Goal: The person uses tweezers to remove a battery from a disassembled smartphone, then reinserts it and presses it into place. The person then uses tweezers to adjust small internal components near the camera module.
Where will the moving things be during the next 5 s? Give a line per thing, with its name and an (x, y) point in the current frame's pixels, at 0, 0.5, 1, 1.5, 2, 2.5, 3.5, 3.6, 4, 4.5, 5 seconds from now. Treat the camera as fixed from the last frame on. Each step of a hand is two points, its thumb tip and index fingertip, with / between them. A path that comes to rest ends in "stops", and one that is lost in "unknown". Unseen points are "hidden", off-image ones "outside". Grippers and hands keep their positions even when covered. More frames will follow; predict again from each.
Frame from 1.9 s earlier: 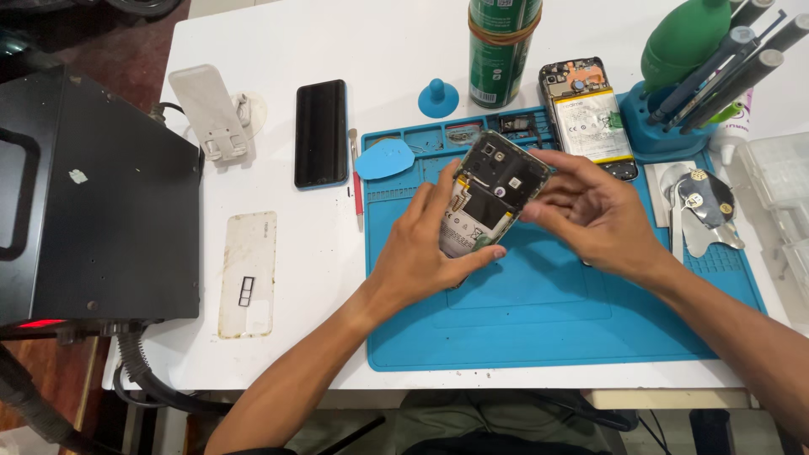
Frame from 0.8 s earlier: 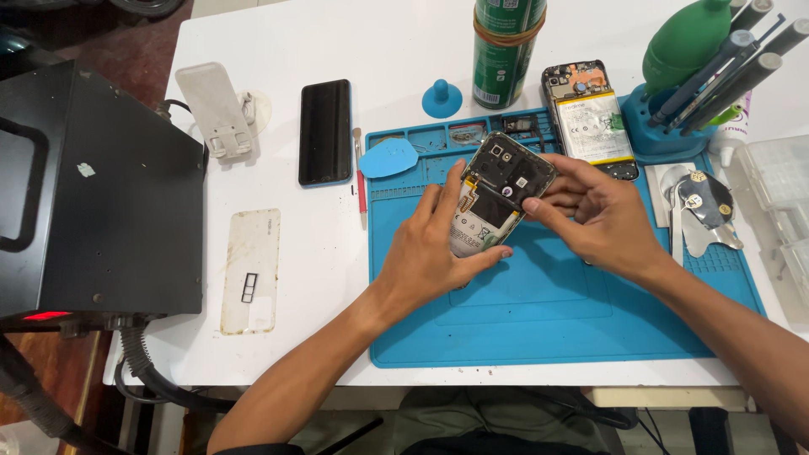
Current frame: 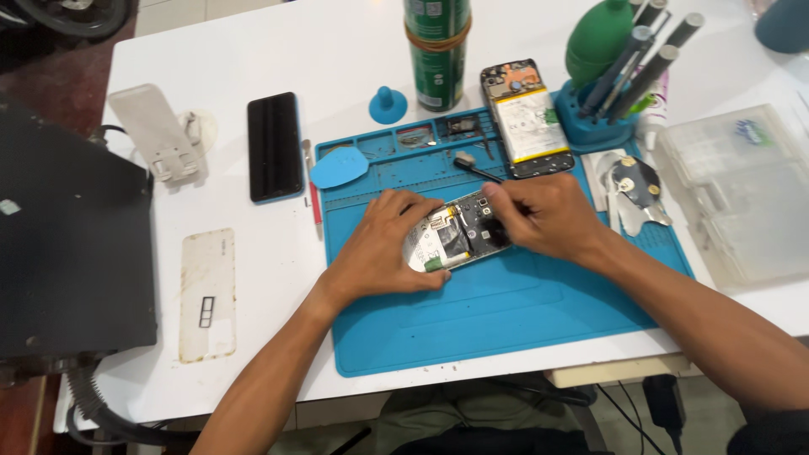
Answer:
opened smartphone with white battery and black board cover: (460, 234) (465, 230) (455, 235) (427, 249) (427, 249) (427, 240) stops
curved metal tweezers: (613, 205) (613, 205) (599, 209) (402, 205) (377, 195) (382, 200) (385, 191) (384, 190) (381, 194) (403, 233) (397, 234)
left hand: (442, 281)/(439, 203) (458, 276)/(450, 210) (446, 245)/(437, 195) (383, 211)/(386, 188) (364, 280)/(356, 246) (386, 298)/(359, 245) (390, 295)/(362, 240) (392, 296)/(363, 241) (391, 295)/(364, 240) (388, 300)/(363, 243) (386, 303)/(361, 243)
right hand: (488, 193)/(499, 209) (591, 165)/(599, 159) (596, 209)/(606, 185) (406, 201)/(412, 165) (375, 189)/(382, 186) (378, 200)/(388, 196) (378, 192)/(391, 187) (377, 195)/(390, 188) (376, 189)/(381, 187) (403, 235)/(412, 232) (398, 240)/(416, 236)

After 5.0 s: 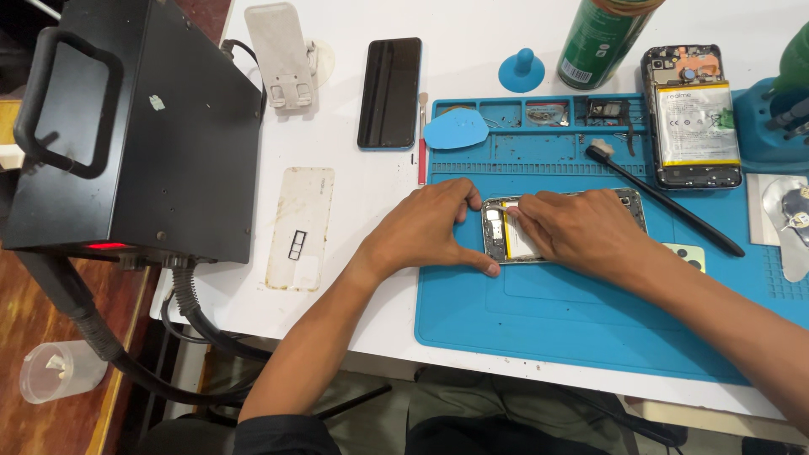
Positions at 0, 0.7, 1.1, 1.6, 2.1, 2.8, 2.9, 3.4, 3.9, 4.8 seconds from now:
curved metal tweezers: (518, 214) (517, 215) (516, 227) (516, 225) (516, 228) (517, 238) (515, 240) (516, 231) (516, 245) (515, 223)
right hand: (516, 220)/(534, 219) (517, 225)/(536, 221) (525, 244)/(528, 232) (527, 244)/(529, 233) (530, 248)/(531, 236) (531, 253)/(538, 242) (532, 253)/(538, 243) (535, 252)/(527, 239) (533, 253)/(528, 242) (527, 240)/(526, 229)

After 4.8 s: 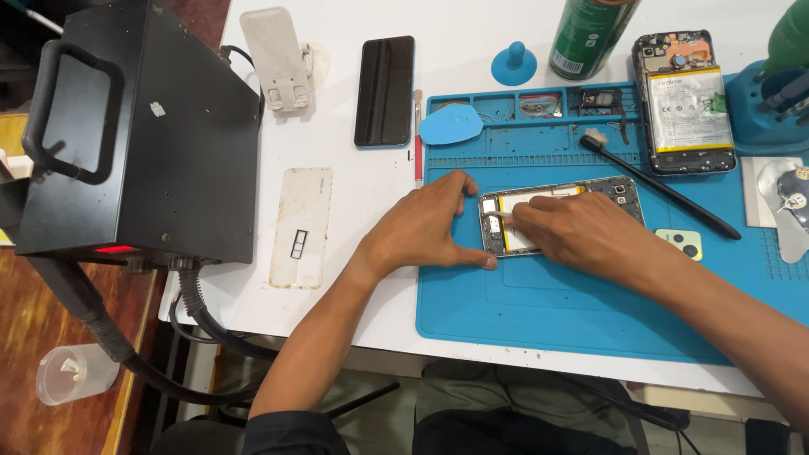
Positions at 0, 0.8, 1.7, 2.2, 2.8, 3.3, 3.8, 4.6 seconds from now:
right hand: (522, 233)/(520, 221) (518, 220)/(527, 215) (530, 229)/(529, 220) (526, 224)/(524, 215) (526, 220)/(533, 214) (532, 236)/(523, 225) (524, 230)/(528, 216) (539, 245)/(532, 234)

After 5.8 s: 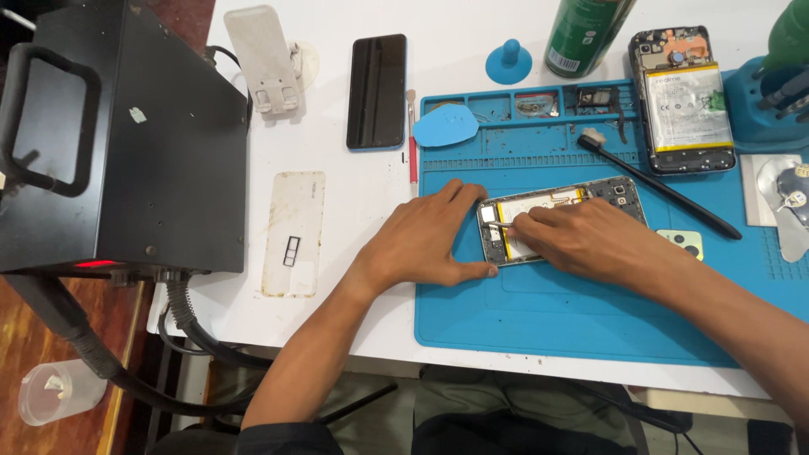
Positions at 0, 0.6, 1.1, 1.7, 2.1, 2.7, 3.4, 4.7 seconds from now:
curved metal tweezers: (509, 225) (506, 205) (502, 184) (464, 214) (468, 214) (470, 213) hidden hidden
left hand: (491, 276)/(479, 197) (489, 286)/(473, 190) (514, 185)/(525, 173) (462, 223)/(455, 218) (459, 230)/(462, 212) (461, 228)/(464, 211) (466, 219)/(482, 197) (457, 227)/(485, 198)
right hand: (533, 247)/(526, 232) (538, 236)/(534, 226) (507, 254)/(505, 204) (542, 228)/(539, 188) (542, 228)/(539, 190) (545, 229)/(542, 193) (543, 228)/(541, 192) (542, 229)/(549, 182)

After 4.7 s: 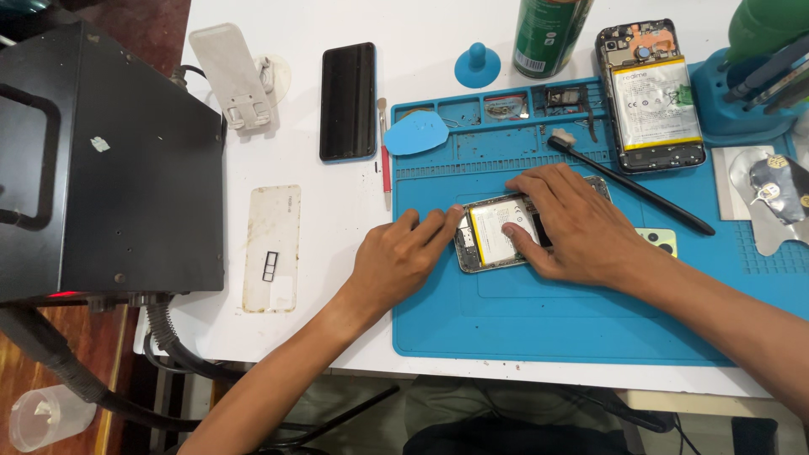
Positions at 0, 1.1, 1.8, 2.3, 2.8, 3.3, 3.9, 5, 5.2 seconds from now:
left hand: (429, 235)/(453, 205) (433, 228)/(448, 207) (455, 226)/(474, 198) (434, 229)/(454, 207) (435, 234)/(457, 206) (436, 234)/(458, 205) (456, 231)/(475, 208) (443, 233)/(452, 221) (445, 233)/(453, 223)

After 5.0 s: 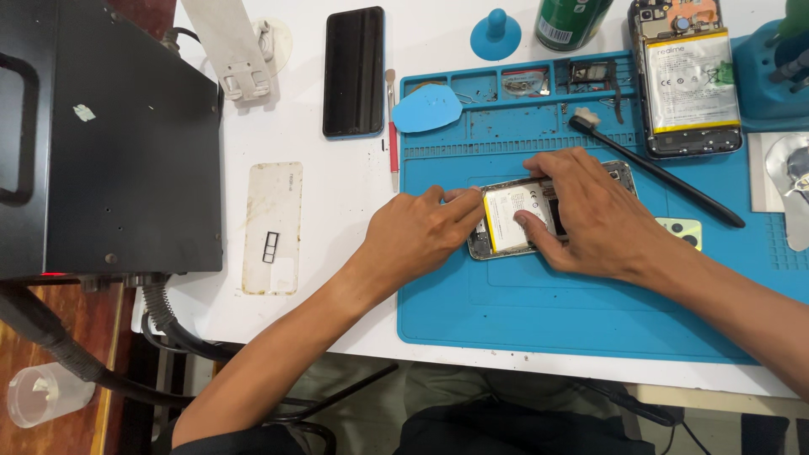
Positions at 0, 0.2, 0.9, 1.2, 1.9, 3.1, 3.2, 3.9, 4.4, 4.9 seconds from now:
left hand: (453, 215)/(463, 203) (456, 215)/(464, 205) (461, 214)/(459, 213) (464, 213)/(465, 205) (462, 186)/(466, 178) (464, 194)/(464, 180) (464, 193)/(464, 179) (465, 194)/(464, 181) (467, 197)/(466, 182) (463, 209)/(480, 182)
right hand: (522, 222)/(533, 165) (525, 220)/(534, 165) (524, 223)/(528, 162) (524, 222)/(529, 161) (523, 220)/(525, 173) (499, 192)/(501, 180) (501, 187)/(504, 176) (512, 193)/(512, 181) (507, 186)/(511, 177) (542, 149)/(533, 119)

